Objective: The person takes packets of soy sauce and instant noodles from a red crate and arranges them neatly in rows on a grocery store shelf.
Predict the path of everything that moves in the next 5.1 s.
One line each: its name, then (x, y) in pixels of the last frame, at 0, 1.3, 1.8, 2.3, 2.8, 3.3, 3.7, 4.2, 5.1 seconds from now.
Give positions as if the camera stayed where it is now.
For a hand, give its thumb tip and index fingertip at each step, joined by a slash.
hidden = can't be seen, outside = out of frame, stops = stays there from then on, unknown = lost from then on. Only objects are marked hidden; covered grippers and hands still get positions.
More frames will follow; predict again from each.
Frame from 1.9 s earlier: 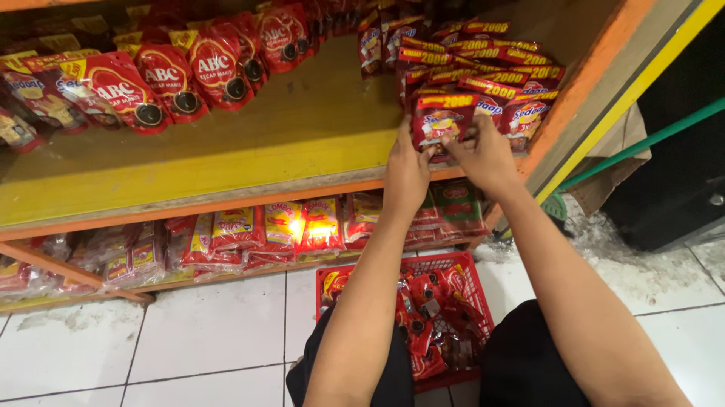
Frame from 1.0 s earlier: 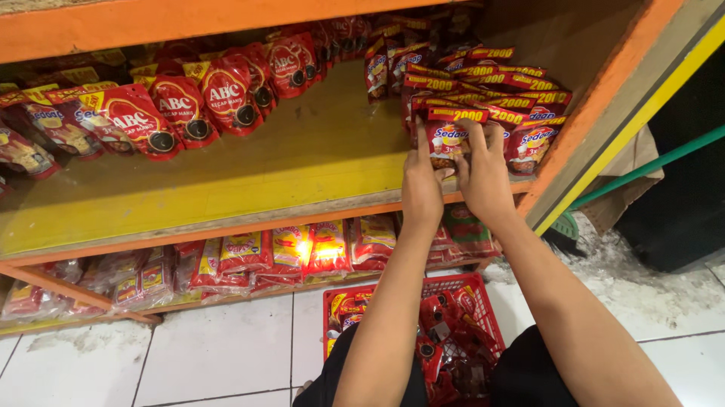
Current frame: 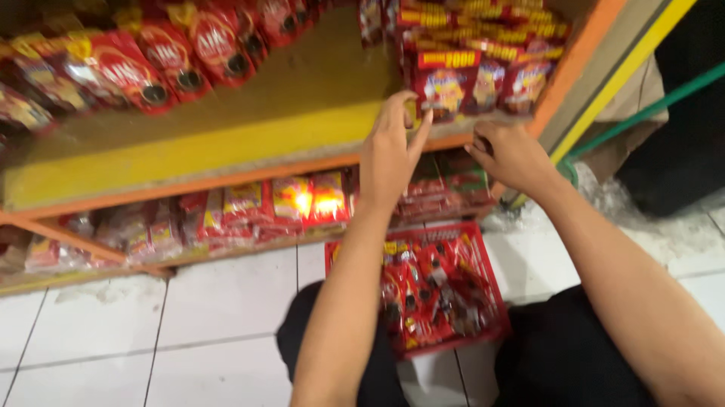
red Sedaap soy sauce pouch: hidden (451, 278) (427, 252) (395, 243) (396, 242) (386, 243) (379, 244) (382, 249) (375, 249)
left hand: (433, 118)/(414, 96) (412, 251)/(410, 244) (431, 259)/(422, 262) (396, 247)/(394, 264) (394, 244)/(395, 256) (384, 246)/(386, 252) (376, 248)/(381, 257) (378, 251)/(382, 265) (366, 249)/(376, 255)
right hand: (467, 150)/(481, 143) (454, 281)/(457, 278) (445, 236)/(444, 242) (437, 269)/(443, 243) (450, 282)/(456, 273) (421, 257)/(421, 253) (413, 245)/(420, 242) (417, 252)/(416, 250) (442, 239)/(438, 237)

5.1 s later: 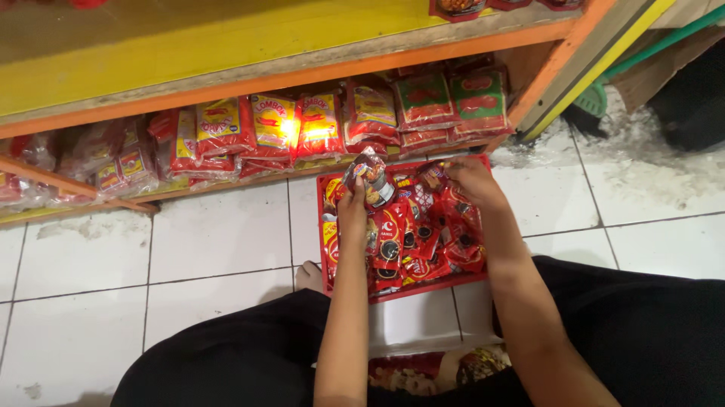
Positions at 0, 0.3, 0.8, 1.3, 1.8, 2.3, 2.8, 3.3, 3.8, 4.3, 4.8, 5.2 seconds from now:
red Sedaap soy sauce pouch: (370, 179) (377, 175) (383, 183) (376, 177) (374, 181) (382, 187) (391, 177) (388, 183) (384, 181) (381, 175) (354, 40) outside
red Sedaap soy sauce pouch: (435, 176) (419, 181) (408, 183) (433, 165) (417, 200) (403, 218) (399, 181) (389, 187) (386, 186) (382, 179) (360, 56) outside
left hand: (359, 179)/(372, 186) (363, 169)/(377, 176) (381, 166)/(390, 168) (350, 155)/(366, 173) (366, 162)/(375, 159) (391, 172)/(371, 134) (394, 175)/(391, 154) (375, 167)/(376, 164) (372, 167)/(372, 158) (362, 154)/(364, 171) (291, 15)/outside outside
right hand: (447, 169)/(443, 166) (435, 155)/(429, 156) (419, 151)/(421, 154) (449, 129)/(447, 135) (415, 165)/(413, 163) (392, 176)/(391, 165) (415, 149)/(415, 142) (412, 151)/(413, 142) (413, 148)/(411, 145) (406, 151)/(405, 144) outside/(400, 2) outside

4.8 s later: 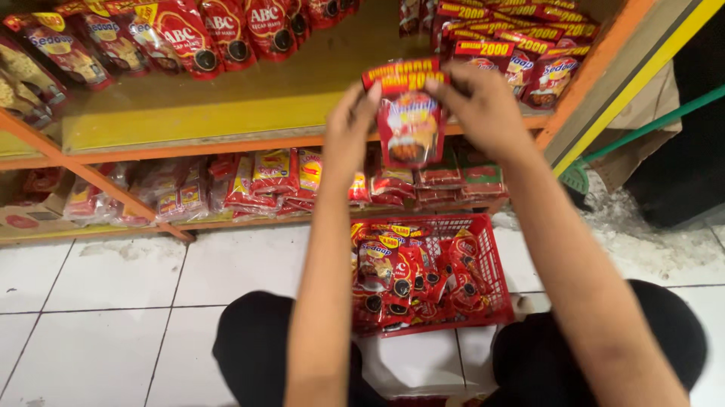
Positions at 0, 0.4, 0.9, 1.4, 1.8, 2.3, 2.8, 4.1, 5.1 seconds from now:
red Sedaap soy sauce pouch: (408, 111) (377, 66) (410, 68) (405, 57) (421, 48) (424, 54) (411, 57) (431, 42) (418, 36)
red Sedaap soy sauce pouch: (410, 120) (465, 82) (459, 85) (455, 87) (462, 92) (465, 91) (464, 90) (438, 75) (433, 61)
left hand: (375, 94)/(378, 85) (351, 50)/(354, 47) (396, 66)/(388, 62) (395, 76)/(391, 72) (410, 60)/(399, 52) (428, 57)/(411, 31) (405, 47)/(407, 44) (405, 55)/(403, 54) (399, 73)/(400, 67)
right hand: (430, 90)/(437, 93) (481, 60)/(486, 70) (485, 60)/(480, 74) (471, 76)/(475, 92) (479, 85)/(482, 98) (481, 83)/(486, 96) (480, 84)/(484, 97) (460, 66)/(466, 80) (426, 98)/(424, 73)

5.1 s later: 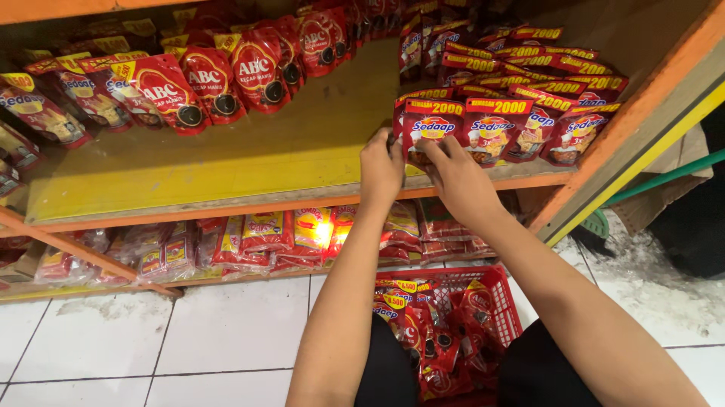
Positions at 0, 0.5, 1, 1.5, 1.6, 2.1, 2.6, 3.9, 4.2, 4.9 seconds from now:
red Sedaap soy sauce pouch: (415, 102) (416, 94) (416, 88) (416, 82) (417, 81) (417, 77) (416, 79) hidden hidden hidden
red Sedaap soy sauce pouch: (432, 130) (421, 117) (418, 122) (417, 112) (417, 111) (418, 101) (419, 108) (426, 148) stops
left hand: (396, 139)/(397, 132) (391, 140)/(393, 127) (382, 138)/(380, 121) (398, 145)/(389, 107) (397, 148)/(389, 111) (402, 144)/(385, 105) (401, 143)/(394, 115) (421, 213)/(435, 181) (451, 200)/(456, 163) (460, 216)/(470, 191)
right hand: (427, 169)/(423, 144) (431, 173)/(408, 137) (426, 165)/(408, 139) (412, 160)/(408, 141) (412, 161)/(407, 139) (420, 162)/(411, 132) (421, 168)/(408, 143) (493, 205)/(477, 174) (488, 202)/(471, 164) (484, 214)/(482, 199)

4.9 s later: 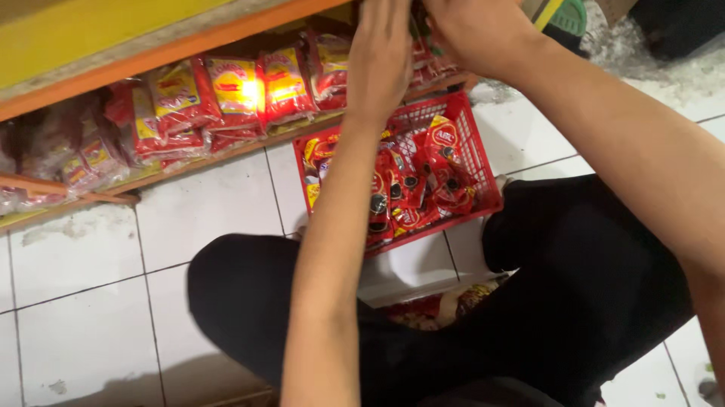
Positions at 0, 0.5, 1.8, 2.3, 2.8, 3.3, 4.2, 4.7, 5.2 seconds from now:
red Sedaap soy sauce pouch: hidden hidden (388, 145) (392, 143) (387, 103) outside outside outside hidden
left hand: (403, 35)/outside (378, 184)/(382, 167) (377, 130)/(378, 127) (383, 124)/(379, 142) (368, 69)/(371, 80) outside outside outside (421, 28)/(412, 18)
right hand: (434, 27)/(430, 5) (426, 186)/(422, 175) (401, 139)/(397, 136) (395, 133)/(396, 129) (385, 85)/(380, 71) outside outside outside (421, 45)/(422, 39)

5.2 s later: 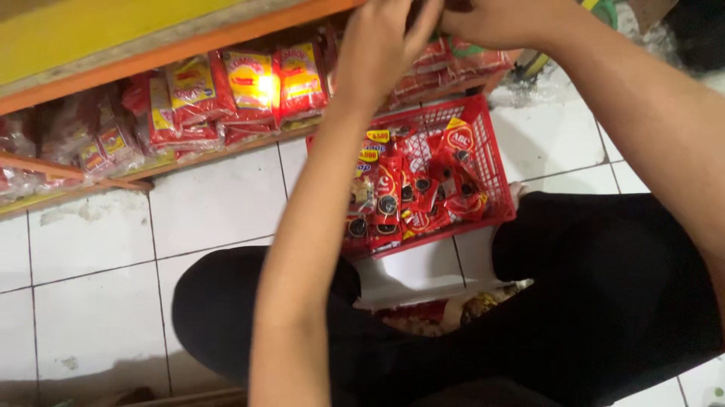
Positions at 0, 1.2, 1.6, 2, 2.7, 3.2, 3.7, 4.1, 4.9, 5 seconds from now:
red Sedaap soy sauce pouch: hidden hidden hidden hidden hidden hidden hidden (407, 122) (383, 144) (384, 145)
red ABC soy sauce pouch: (458, 142) (429, 122) (421, 127) stops
red ABC soy sauce pouch: (417, 224) (417, 224) (417, 224) (417, 224) (417, 224) (417, 224) (435, 208) (444, 198) stops
left hand: (436, 13)/(427, 1) (385, 160)/(382, 148) (384, 162)/(381, 150) (385, 160)/(382, 148) (387, 160)/(384, 149) (387, 160)/(384, 150) (388, 161)/(385, 150) (389, 127)/(388, 147) (381, 145)/(372, 143) (381, 147)/(371, 146)
right hand: (436, 31)/(439, 23) (437, 139)/(445, 118) (434, 169)/(434, 147) (442, 188)/(436, 160) (433, 155)/(430, 149) (409, 210)/(403, 176) (433, 179)/(434, 176) (426, 121)/(430, 117) (428, 219)/(424, 203) (431, 217)/(428, 205)

